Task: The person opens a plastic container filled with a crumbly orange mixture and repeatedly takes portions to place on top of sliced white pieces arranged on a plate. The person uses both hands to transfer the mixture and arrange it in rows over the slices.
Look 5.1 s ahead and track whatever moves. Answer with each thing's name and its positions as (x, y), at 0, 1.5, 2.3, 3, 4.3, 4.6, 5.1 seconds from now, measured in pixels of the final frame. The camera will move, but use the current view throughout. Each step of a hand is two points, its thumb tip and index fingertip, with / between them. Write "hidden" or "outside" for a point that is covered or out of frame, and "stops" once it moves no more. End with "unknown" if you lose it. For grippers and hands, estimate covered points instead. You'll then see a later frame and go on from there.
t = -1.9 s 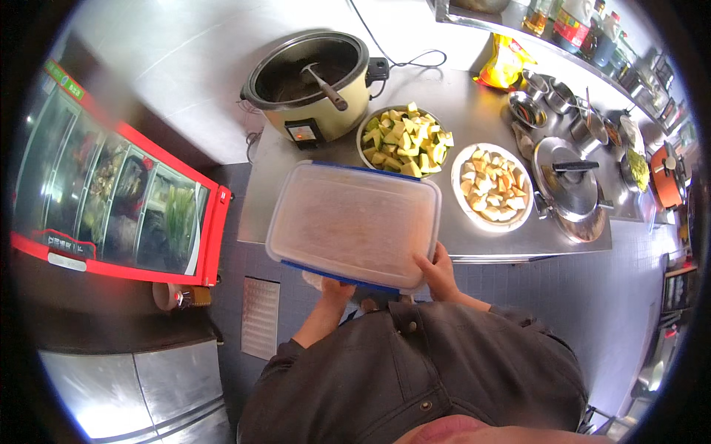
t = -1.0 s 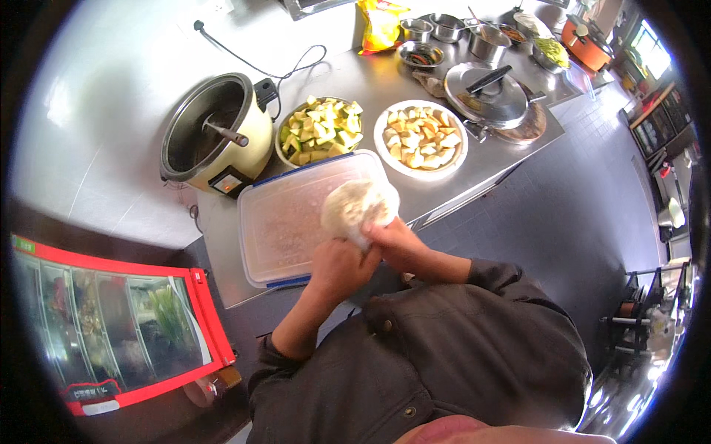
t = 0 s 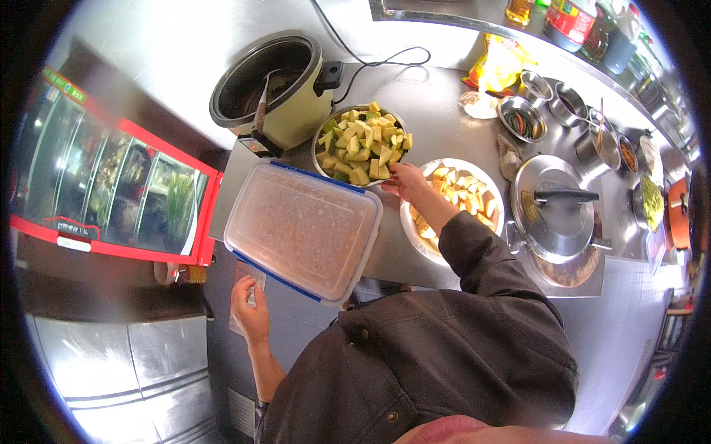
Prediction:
translucent container lid: (303, 231) (303, 231) (304, 228) (304, 225) (364, 176) (434, 117) (418, 82)
steel bowl of green squash chunks: (361, 144) (386, 112) stops
left hand: (257, 288)/(251, 281) (252, 266)/(266, 263) (289, 268)/(303, 266) (233, 233)/(236, 232) (260, 197)/(259, 185) (250, 222)/(252, 214) (234, 271)/(234, 265)
right hand: (389, 165)/(386, 165) (366, 164)/(372, 158) (371, 145)/(375, 157) (388, 249)/(392, 260) (461, 227)/(461, 201) (498, 171)/(498, 159) (458, 109)/(461, 104)

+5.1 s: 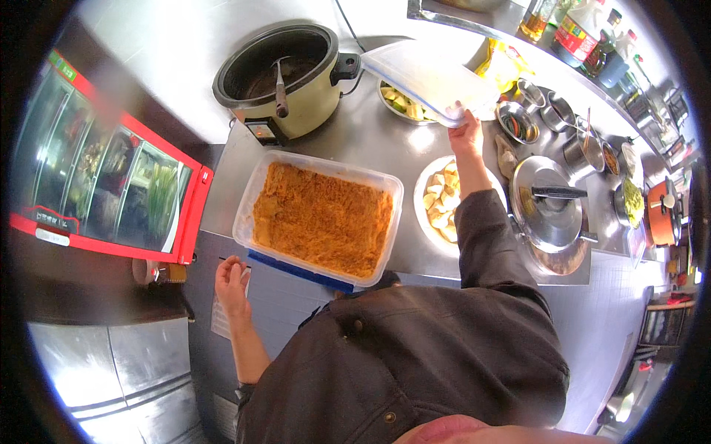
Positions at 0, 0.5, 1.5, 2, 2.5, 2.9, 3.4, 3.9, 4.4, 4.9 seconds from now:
clear plastic container of orange mixture: (320, 220) (320, 220) (333, 199) (334, 200) (334, 198) (331, 198) stops
left hand: (235, 265)/(234, 259) (313, 285)/(304, 260) (343, 250)/(337, 244) (341, 249)/(337, 242) (340, 249)/(335, 242) (340, 251)/(334, 244) (341, 248)/(336, 236) (272, 202)/(271, 202) (275, 200)/(273, 197) (289, 205)/(277, 198)
right hand: (465, 109)/(467, 105) (460, 122)/(454, 125) (444, 257)/(441, 259) (442, 214)/(438, 204) (423, 225)/(425, 207) (431, 201)/(436, 181) (428, 219)/(425, 214) (389, 245)/(385, 239) (379, 247)/(377, 242) (375, 248)/(373, 243)

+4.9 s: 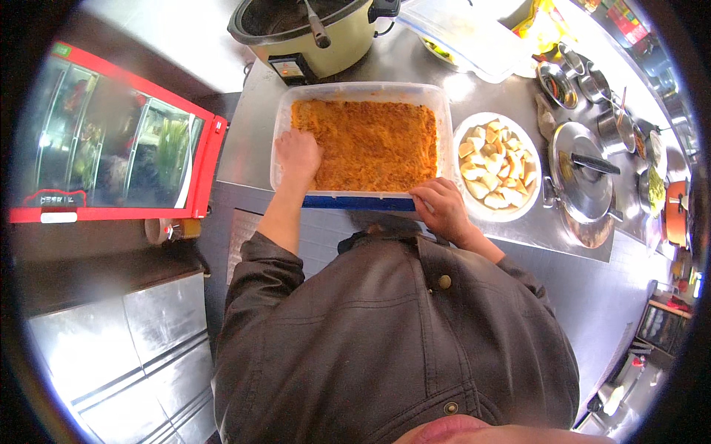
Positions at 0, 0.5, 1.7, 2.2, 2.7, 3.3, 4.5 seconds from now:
orange coated slice: hidden (343, 132) (508, 140) (504, 137) (500, 133) (496, 132) (508, 141)
left hand: (317, 150)/(304, 143) (343, 132)/(348, 135) (501, 137)/(497, 129) (494, 133)/(493, 124) (495, 148)/(502, 146) (490, 152)/(500, 144) (495, 146)/(501, 146)
right hand: (417, 198)/(416, 193) (422, 186)/(420, 183) (516, 147)/(520, 143) (514, 142)/(518, 139) (510, 143)/(512, 140) (506, 141)/(507, 137) (518, 154)/(510, 138)

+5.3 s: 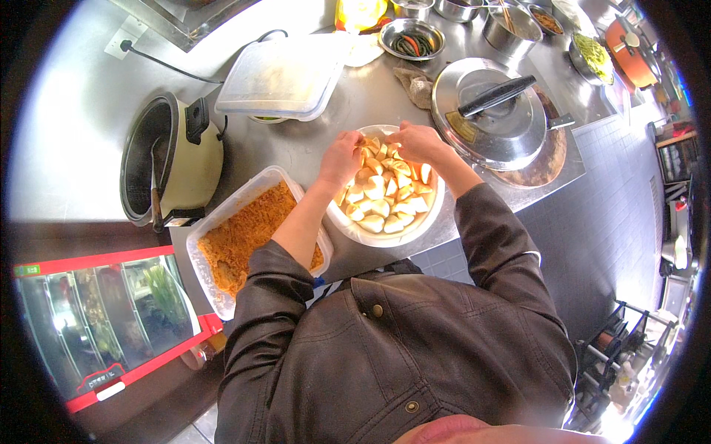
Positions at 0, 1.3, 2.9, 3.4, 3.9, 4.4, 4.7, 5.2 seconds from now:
orange coated slice: hidden hidden hidden hidden hidden (246, 282) (240, 274) (332, 190)
left hand: (356, 148)/(360, 140) (358, 150)/(361, 145) (374, 173)/(374, 153) (384, 169)/(381, 155) (241, 242)/(238, 239) (220, 285)/(219, 283) (234, 278)/(225, 267) (322, 192)/(315, 190)
right hand: (402, 148)/(386, 142) (387, 152)/(392, 143) (379, 141)/(380, 138) (381, 147)/(378, 140) (354, 161)/(353, 155) (264, 267)/(256, 269) (257, 265)/(251, 261) (337, 193)/(345, 184)

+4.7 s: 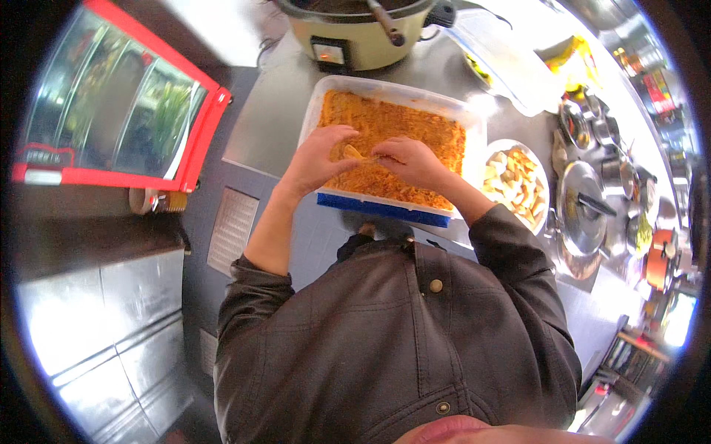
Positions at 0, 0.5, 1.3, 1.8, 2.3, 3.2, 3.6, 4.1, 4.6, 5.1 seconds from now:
orange coated slice: (361, 157) (498, 166) (515, 159) (521, 162) stops
orange coated slice: hidden hidden hidden hidden hidden (335, 109) (339, 107) (410, 128) (402, 127) (424, 137)
left hand: (356, 155)/(354, 137) (495, 160)/(484, 153) (505, 158)/(500, 149) (422, 102)/(414, 92) (299, 134)/(296, 131) (308, 135)/(305, 130) (308, 132)/(305, 128) (373, 137)/(373, 118) (396, 128)/(389, 124) (415, 152)/(407, 142)
right hand: (383, 163)/(376, 154) (497, 171)/(501, 169) (518, 169)/(524, 172) (520, 165)/(519, 165) (386, 160)/(384, 155) (349, 125)/(340, 112) (358, 111)/(352, 105) (420, 134)/(413, 128) (422, 157)/(425, 151) (424, 146)/(423, 159)

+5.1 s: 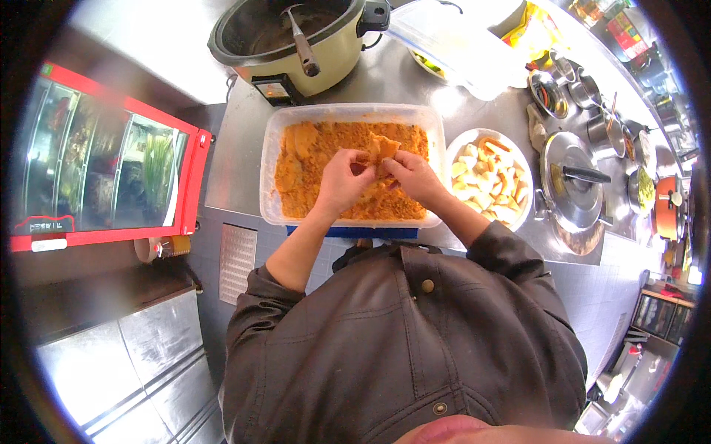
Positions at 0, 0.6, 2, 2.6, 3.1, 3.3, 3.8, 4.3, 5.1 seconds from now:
orange coated slice: (381, 150) (382, 156) (487, 158) stops
orange coated slice: (362, 178) (362, 178) (362, 178) (357, 180) (411, 161) (461, 165) (490, 182) (483, 172) (490, 166)
left hand: (374, 168)/(366, 159) (352, 161)/(343, 140) (475, 153)/(468, 143) (350, 172)/(340, 163) (396, 159)/(387, 162) (451, 155)/(446, 159) (482, 173)/(477, 173) (476, 162)/(467, 161) (348, 140)/(341, 139)
right hand: (383, 160)/(385, 172) (393, 175)/(390, 166) (497, 168)/(504, 164) (495, 170)/(497, 165) (429, 194)/(434, 172) (462, 189)/(464, 171) (500, 187)/(496, 187) (490, 179)/(490, 186) (501, 178)/(503, 185)

